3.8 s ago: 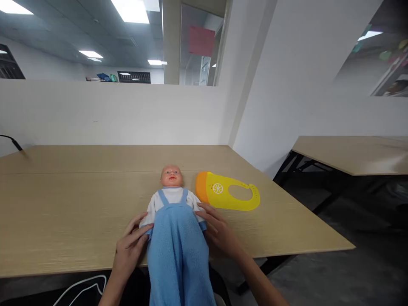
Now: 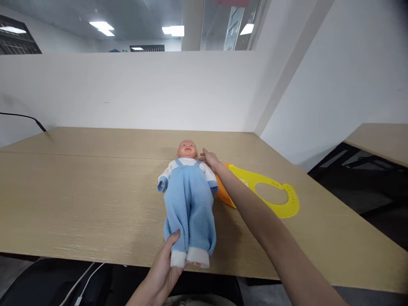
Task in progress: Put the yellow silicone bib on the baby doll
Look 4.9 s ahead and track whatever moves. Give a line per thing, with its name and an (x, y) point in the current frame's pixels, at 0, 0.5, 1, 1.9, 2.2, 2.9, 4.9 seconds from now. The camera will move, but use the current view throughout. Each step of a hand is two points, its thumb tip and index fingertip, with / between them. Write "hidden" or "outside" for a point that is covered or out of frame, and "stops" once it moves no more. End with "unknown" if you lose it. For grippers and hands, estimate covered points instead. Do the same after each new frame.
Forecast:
left hand: (182, 230)/(186, 225) (176, 243)/(185, 234) (184, 295)/(182, 275) (185, 278)/(184, 288) (183, 277)/(182, 275) (183, 283)/(188, 274) unknown
right hand: (204, 149)/(200, 154) (225, 189)/(221, 185) (219, 224)/(214, 213) (198, 269)/(201, 255) (199, 268)/(202, 253) (202, 269)/(203, 253) unknown

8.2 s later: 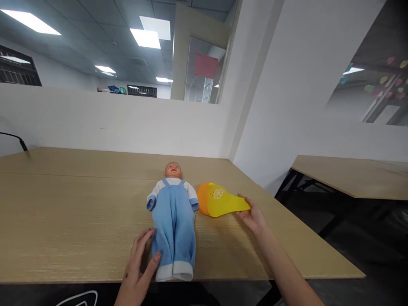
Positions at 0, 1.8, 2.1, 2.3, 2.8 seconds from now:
yellow silicone bib with orange pocket: (221, 201) (175, 194) (173, 191) (172, 192) (172, 195)
left hand: (155, 253)/(153, 232) (166, 174)/(166, 177) (164, 176)/(163, 177) (164, 177)/(163, 178) (166, 173)/(167, 175)
right hand: (245, 195)/(240, 196) (185, 166)/(184, 167) (184, 171)/(184, 174) stops

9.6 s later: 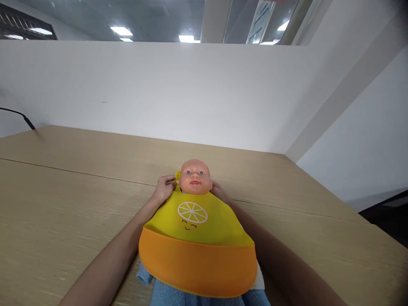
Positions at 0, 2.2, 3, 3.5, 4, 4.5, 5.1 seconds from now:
left hand: (177, 186)/(183, 182) (172, 189)/(179, 184) (177, 188)/(175, 190) (179, 186)/(176, 192) (177, 189)/(169, 195) (175, 194)/(175, 194) (174, 190)/(175, 189)

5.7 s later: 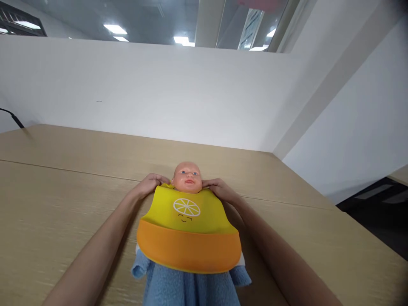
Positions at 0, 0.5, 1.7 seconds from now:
yellow silicone bib with orange pocket: (188, 221) (185, 218) (185, 213)
left hand: (162, 187)/(171, 185) (169, 194)/(173, 186) (151, 223)/(153, 203)
right hand: (207, 189)/(198, 189) (207, 200)/(199, 197) (218, 226)/(214, 211)

